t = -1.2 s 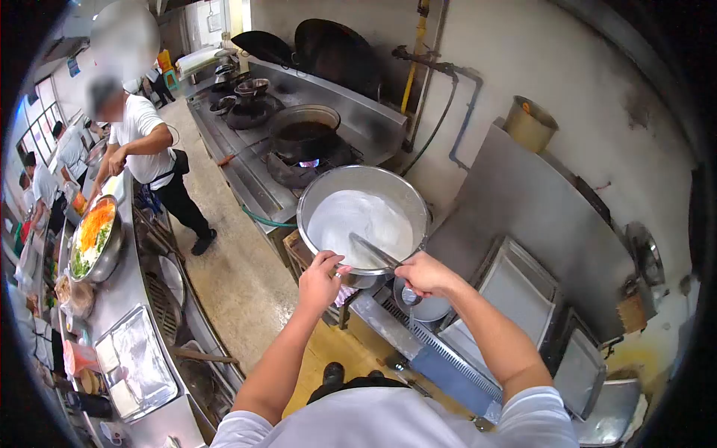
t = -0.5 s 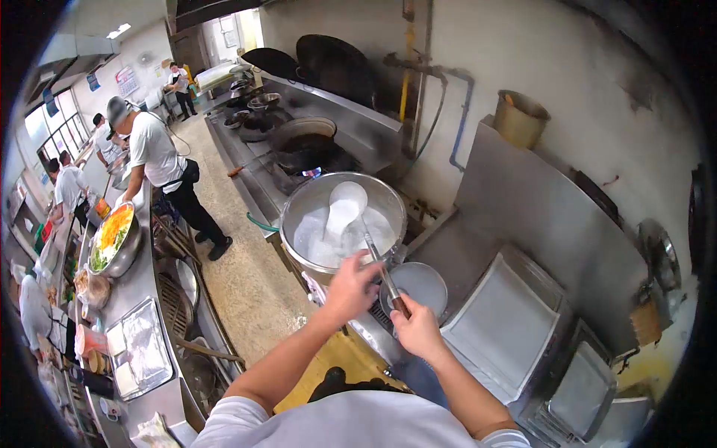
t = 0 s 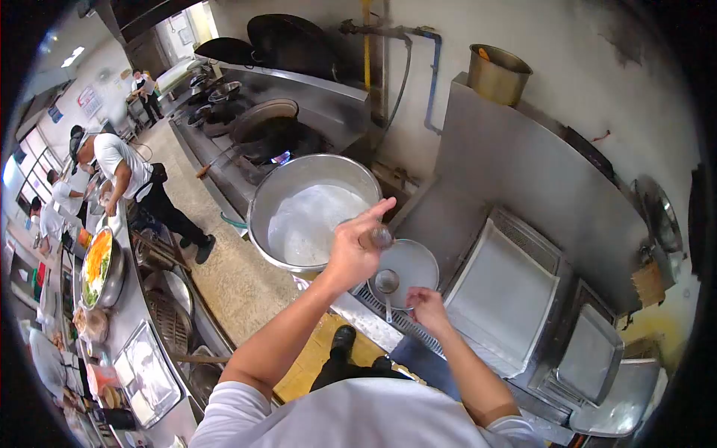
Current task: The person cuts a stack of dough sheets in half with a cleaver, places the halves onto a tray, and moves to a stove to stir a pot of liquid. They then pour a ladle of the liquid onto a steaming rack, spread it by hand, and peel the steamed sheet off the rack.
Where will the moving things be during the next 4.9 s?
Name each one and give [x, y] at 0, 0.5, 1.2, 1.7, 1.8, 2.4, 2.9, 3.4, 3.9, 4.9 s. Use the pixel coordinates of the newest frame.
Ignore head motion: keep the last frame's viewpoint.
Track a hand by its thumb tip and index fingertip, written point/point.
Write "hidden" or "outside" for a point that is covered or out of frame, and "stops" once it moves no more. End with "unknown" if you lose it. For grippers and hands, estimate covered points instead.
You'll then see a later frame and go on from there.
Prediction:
large ladle with wooden handle: [365, 239] [328, 185] [274, 174] [245, 206] [246, 214] [247, 221] [252, 233] stops
small metal cup ladle: [387, 283] [384, 280] [360, 164] [327, 187] [324, 187] [305, 214] [348, 200] [485, 278] [526, 305] [523, 315]
left hand: [376, 247]/[391, 238] [334, 178]/[333, 170] [264, 160]/[255, 156] [237, 195]/[230, 192] [239, 204]/[233, 201] [241, 209]/[235, 202] [273, 270]/[263, 270] [430, 325]/[422, 315] [465, 338]/[458, 332] [445, 325]/[442, 321]
right hand: [411, 292]/[405, 293] [386, 294]/[389, 296] [358, 192]/[357, 191] [339, 198]/[341, 196] [335, 201]/[338, 199] [320, 217]/[326, 220] [367, 216]/[366, 223] [492, 297]/[492, 301] [524, 320]/[519, 323] [522, 334]/[520, 336]

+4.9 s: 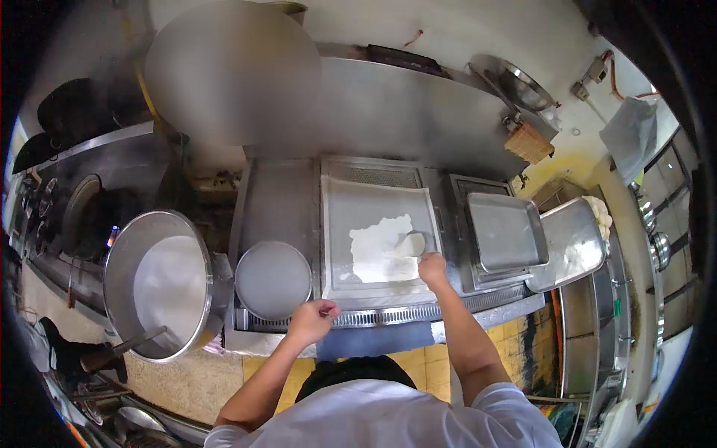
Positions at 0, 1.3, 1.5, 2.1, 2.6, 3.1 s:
small metal cup ladle: [411, 245] [431, 214] [440, 215] [449, 220] [389, 232] [272, 278]
left hand: [338, 310]/[333, 307] [381, 219]/[359, 203] [387, 217]/[362, 200] [416, 254]/[391, 229] [289, 275]/[278, 266] [271, 319]/[267, 311]
right hand: [422, 261]/[421, 263] [437, 252]/[433, 232] [445, 253]/[441, 232] [455, 258]/[451, 238] [402, 268]/[394, 251] [287, 298]/[279, 292]

